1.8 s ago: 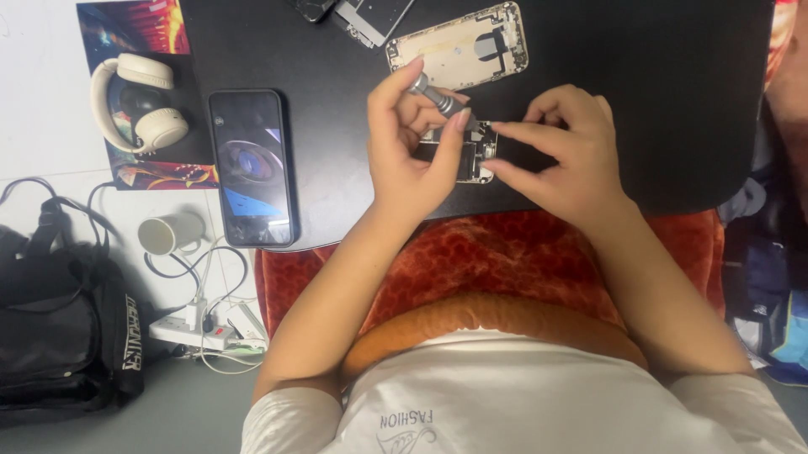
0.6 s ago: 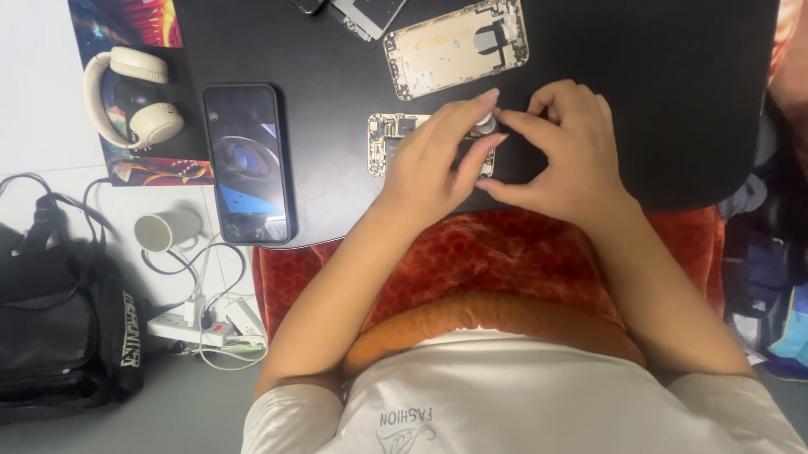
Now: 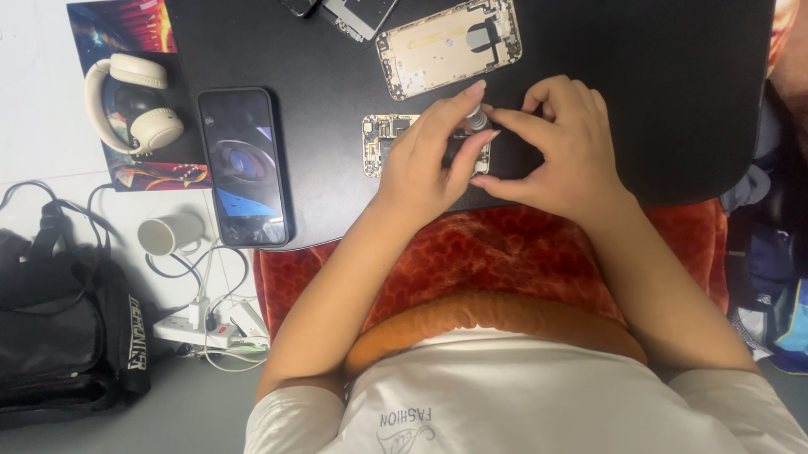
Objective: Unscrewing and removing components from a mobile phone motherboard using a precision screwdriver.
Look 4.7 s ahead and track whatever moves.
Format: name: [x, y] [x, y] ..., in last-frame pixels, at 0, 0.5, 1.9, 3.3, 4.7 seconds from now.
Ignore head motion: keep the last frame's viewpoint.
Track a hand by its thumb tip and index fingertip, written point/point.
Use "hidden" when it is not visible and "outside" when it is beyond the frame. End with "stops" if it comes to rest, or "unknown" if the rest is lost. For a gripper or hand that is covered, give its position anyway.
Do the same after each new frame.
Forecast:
silver precision screwdriver: [476, 121] [478, 124] [497, 131] [484, 131] [465, 113]
left hand: [489, 134]/[478, 93] [481, 137]/[480, 99] [478, 142]/[506, 107] [474, 162]/[496, 119] [481, 126]/[463, 84]

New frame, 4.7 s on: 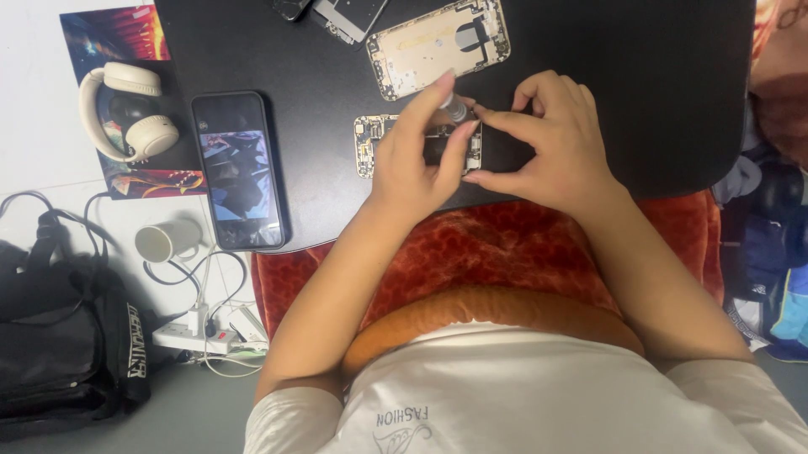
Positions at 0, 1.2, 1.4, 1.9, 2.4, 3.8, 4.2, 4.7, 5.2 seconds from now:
silver precision screwdriver: [454, 111] [475, 117] [474, 120] [430, 103] [445, 114] [464, 132] [465, 133] [477, 137] [482, 129]
left hand: [471, 123]/[451, 82] [486, 128]/[482, 84] [485, 132]/[480, 91] [443, 116]/[407, 68] [453, 127]/[427, 83] [475, 144]/[465, 109] [477, 146]/[469, 114] [487, 150]/[482, 119] [481, 162]/[496, 134]
right hand: [466, 175]/[473, 112] [475, 178]/[488, 117] [476, 179]/[489, 117] [475, 178]/[489, 115] [474, 176]/[483, 115] stops

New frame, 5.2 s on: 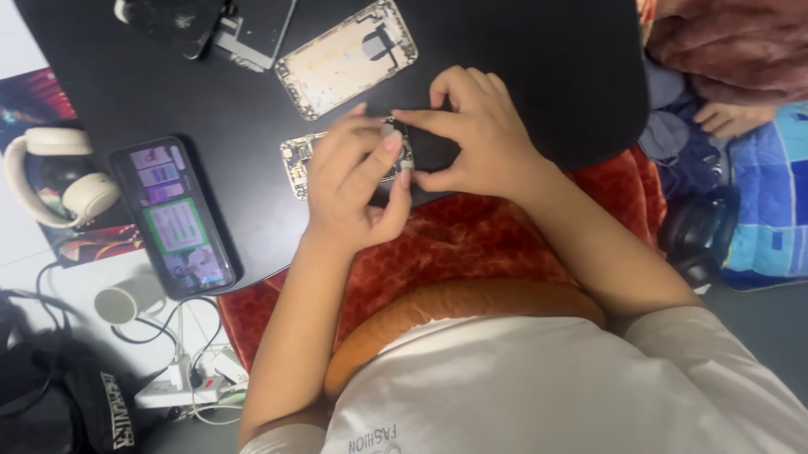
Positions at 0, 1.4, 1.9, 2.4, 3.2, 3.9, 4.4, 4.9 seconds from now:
silver precision screwdriver: [389, 136] [355, 132] [351, 135] [295, 144] [284, 129] [360, 131] stops
left hand: [399, 167]/[399, 140] [381, 140]/[328, 113] [383, 146]/[321, 118] [324, 141]/[246, 138] [315, 130]/[242, 113] [385, 142]/[346, 102] [377, 138]/[343, 101] [381, 141]/[349, 108]
right hand: [409, 172]/[396, 117] [407, 179]/[399, 115] [402, 150]/[408, 151] [385, 117]/[394, 119] [391, 124]/[373, 76] [403, 178]/[397, 117] stops

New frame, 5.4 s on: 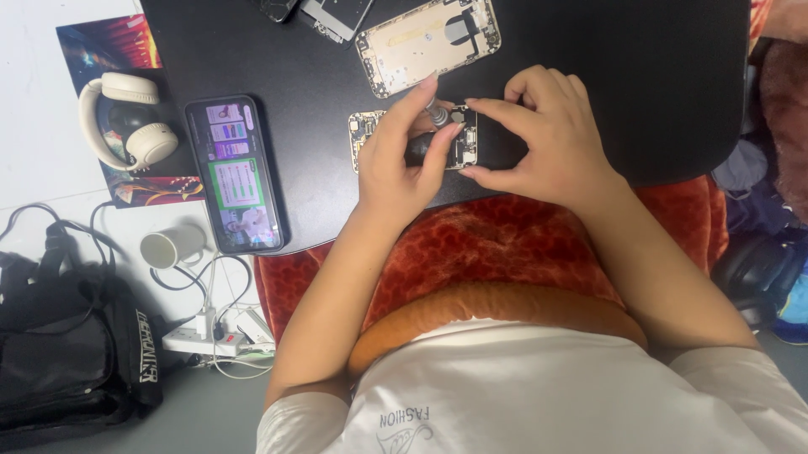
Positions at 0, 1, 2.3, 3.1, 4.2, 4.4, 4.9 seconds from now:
silver precision screwdriver: [437, 113] hidden [349, 123] [321, 135] [447, 126] [458, 120] [458, 122]
left hand: [456, 126]/[433, 85] [463, 145]/[472, 117] [391, 109]/[332, 103] [360, 128]/[297, 111] [467, 138]/[444, 103] [453, 146]/[475, 117] [461, 139]/[482, 125]

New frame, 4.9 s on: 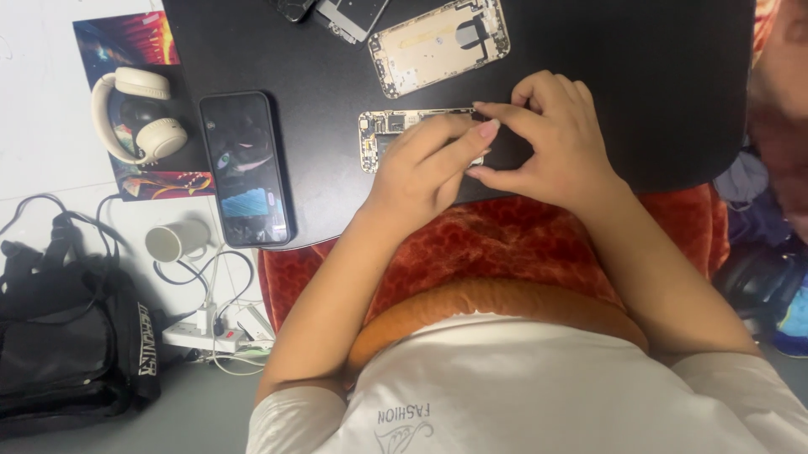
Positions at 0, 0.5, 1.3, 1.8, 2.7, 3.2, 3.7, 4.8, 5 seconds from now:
silver precision screwdriver: [467, 123] [467, 125] [458, 126] [436, 116] [443, 118] [453, 121] [464, 125] [454, 123] [452, 123]
left hand: [468, 140]/[490, 127] [485, 146]/[472, 119] [480, 140]/[455, 101] [467, 130]/[427, 90] [472, 133]/[439, 91] [456, 142]/[485, 124] [459, 143]/[465, 119] [466, 139]/[470, 116] [467, 138]/[470, 115]
right hand: [470, 168]/[478, 110] [471, 168]/[479, 110] [468, 169]/[479, 111] [469, 171]/[478, 108] [468, 171]/[478, 108] [469, 169]/[478, 111] [468, 170]/[480, 111] [471, 146]/[483, 113] [470, 148]/[481, 110]

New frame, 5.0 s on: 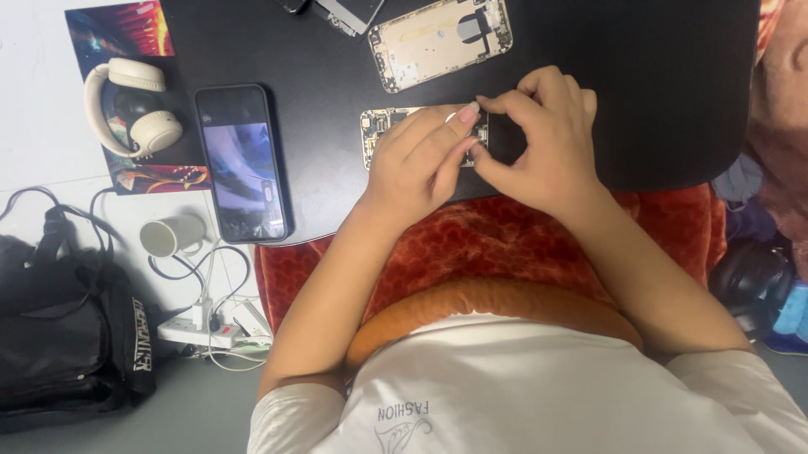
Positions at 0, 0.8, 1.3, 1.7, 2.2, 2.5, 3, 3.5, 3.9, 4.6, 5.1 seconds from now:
silver precision screwdriver: [453, 119] [470, 129] [462, 116] [451, 111] [459, 116] [459, 117] [459, 117] [469, 122] [466, 131] [466, 128] [443, 114]
left hand: [467, 134]/[472, 110] [466, 138]/[476, 105] [475, 131]/[470, 87] [470, 129]/[451, 82] [477, 130]/[464, 82] [476, 130]/[465, 83] [479, 131]/[465, 86] [458, 153]/[482, 125] [459, 154]/[487, 128] [475, 132]/[476, 100] [463, 122]/[441, 84]

